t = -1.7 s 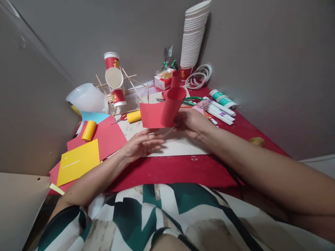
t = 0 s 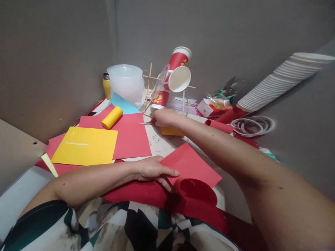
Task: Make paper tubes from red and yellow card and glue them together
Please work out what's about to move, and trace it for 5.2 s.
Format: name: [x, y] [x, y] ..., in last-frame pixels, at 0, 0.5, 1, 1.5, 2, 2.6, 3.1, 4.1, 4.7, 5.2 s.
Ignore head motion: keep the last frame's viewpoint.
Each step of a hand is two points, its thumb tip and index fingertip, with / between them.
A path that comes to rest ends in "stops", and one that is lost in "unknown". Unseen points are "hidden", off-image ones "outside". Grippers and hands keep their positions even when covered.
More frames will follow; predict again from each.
red paper tube: [193, 193] [176, 151] [162, 132] [160, 141] [161, 141] [162, 152] [170, 144] [169, 145] [168, 150] [164, 152]
small red card sheet: [190, 169] [180, 147] [177, 129] [182, 129] [185, 130] [185, 136] [190, 136] [191, 135] [189, 136] [188, 136]
small red-handled scissors: [151, 122] [168, 108] [245, 145] [213, 176] [208, 175] [199, 174] [201, 172] [205, 172] stops
left hand: [184, 178]/[180, 174] [173, 156]/[174, 155] [164, 140]/[167, 139] [171, 144]/[167, 135] [174, 146]/[169, 139] [173, 152]/[170, 144] [180, 155]/[172, 155] [182, 155]/[172, 155] [180, 160]/[172, 153] [178, 159]/[169, 152]
right hand: [152, 125]/[153, 121] [169, 112]/[173, 116] [229, 155]/[227, 161] [195, 182]/[212, 193] [190, 177]/[205, 190] [183, 182]/[197, 190] [185, 179]/[198, 190] [192, 177]/[205, 192] [195, 180]/[202, 192] [195, 180]/[208, 193]

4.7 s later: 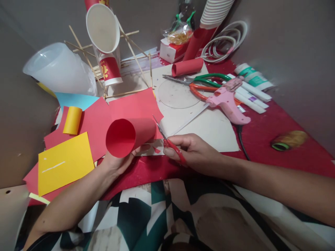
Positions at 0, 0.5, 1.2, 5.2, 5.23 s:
small red card sheet: [135, 112] [135, 112] [138, 113] [149, 102] [149, 101]
left hand: [144, 140]/[136, 135] [143, 139]/[135, 134] [134, 137]/[133, 137] [133, 126]/[133, 129] [135, 129]/[135, 129]

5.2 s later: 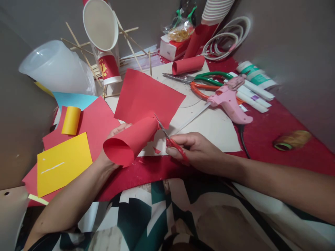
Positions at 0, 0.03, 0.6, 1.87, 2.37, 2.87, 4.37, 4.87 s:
red paper tube: [131, 139] [131, 138] [129, 139] [129, 140] [130, 139] [152, 110] [138, 119] [140, 119]
small red card sheet: [149, 102] [149, 101] [149, 101] [150, 101] [151, 100] [138, 103] [159, 93] [158, 91]
small red-handled scissors: [170, 139] [170, 139] [168, 141] [168, 140] [169, 140] [171, 141] [174, 131] [174, 130]
left hand: [133, 127]/[132, 129] [134, 129]/[135, 129] [140, 139]/[140, 136] [138, 140]/[137, 139] [138, 138]/[135, 132] [145, 139]/[142, 130] [114, 124]/[112, 115] [118, 122]/[111, 98]
right hand: [159, 154]/[182, 157] [160, 154]/[183, 156] [158, 154]/[180, 158] [159, 154]/[184, 155] [159, 155]/[184, 156] [159, 153]/[185, 154] [160, 139]/[182, 148] [162, 137]/[182, 148]

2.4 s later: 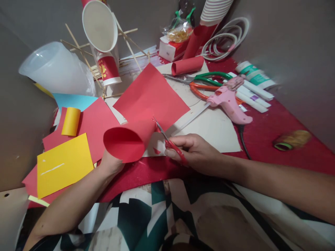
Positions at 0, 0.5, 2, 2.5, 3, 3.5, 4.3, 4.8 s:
red paper tube: [130, 139] [152, 111] [138, 120] [140, 120] [135, 125] [132, 134] [132, 135] [128, 127]
small red card sheet: [151, 100] [138, 104] [158, 94] [158, 92] [153, 98] [155, 100] [156, 102] [154, 103]
small red-handled scissors: [169, 141] [170, 142] [173, 132] [174, 130] [169, 135] [167, 140] stops
left hand: [138, 139]/[135, 133] [144, 140]/[142, 131] [114, 125]/[112, 116] [118, 123]/[111, 99] [139, 131]/[115, 108] [144, 144]/[113, 111] [152, 149]/[116, 110] [143, 142]/[102, 105]
right hand: [159, 156]/[184, 157] [158, 154]/[184, 155] [160, 140]/[182, 149] [162, 137]/[182, 148] [159, 145]/[177, 153] [156, 151]/[177, 157] [159, 150]/[179, 159] [157, 151]/[176, 159]

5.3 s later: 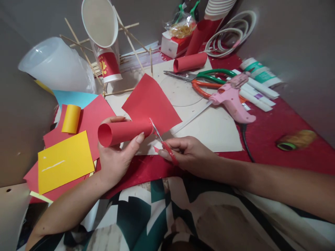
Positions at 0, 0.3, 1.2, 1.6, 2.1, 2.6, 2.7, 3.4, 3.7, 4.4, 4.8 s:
red paper tube: [125, 131] [127, 140] [125, 138] [124, 142] [130, 146] [125, 137] [125, 138] [130, 131] [127, 137] [126, 138] [129, 140]
small red card sheet: [151, 104] [156, 106] [158, 109] [158, 112] [158, 116] [159, 119] [159, 118] [161, 111] [158, 113] [158, 118] [160, 119]
small red-handled scissors: [163, 142] [164, 143] [164, 144] [166, 146] [165, 149] [163, 149] [163, 148] [164, 142] [162, 146] stops
left hand: [144, 135]/[127, 122] [145, 143]/[128, 125] [147, 146]/[126, 121] [143, 150]/[127, 118] [146, 156]/[135, 123] [141, 145]/[130, 112] [140, 145]/[129, 112] [147, 142]/[123, 107] [150, 139]/[135, 125] [144, 139]/[134, 123] [146, 143]/[138, 126]
right hand: [154, 155]/[175, 159] [154, 156]/[175, 159] [154, 159]/[173, 163] [160, 161]/[176, 168] [158, 164]/[180, 172] [155, 162]/[173, 169] [155, 162]/[173, 169] [154, 153]/[169, 162] [154, 158]/[170, 165] [158, 157]/[169, 171] [154, 157]/[173, 167]

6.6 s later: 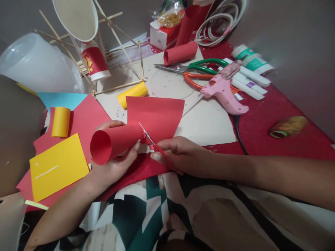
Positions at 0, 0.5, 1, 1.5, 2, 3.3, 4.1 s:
red paper tube: [117, 142] [115, 142] [115, 142] [116, 141] [115, 142] [113, 145] [109, 138]
small red card sheet: [155, 117] [158, 117] [158, 119] [158, 121] [159, 125] [158, 133] [162, 119]
small red-handled scissors: [155, 145] [155, 145] [155, 145] [155, 144] [155, 146] [154, 146] [158, 139]
left hand: [137, 142]/[123, 127] [136, 146]/[120, 123] [135, 147]/[122, 121] [135, 149]/[122, 119] [133, 150]/[123, 116] [129, 155]/[126, 120] [126, 151]/[121, 115]
right hand: [145, 160]/[169, 163] [146, 161]/[169, 163] [146, 161]/[168, 165] [144, 160]/[167, 161] [145, 162]/[166, 164] [145, 164]/[163, 165] [147, 153]/[174, 154]

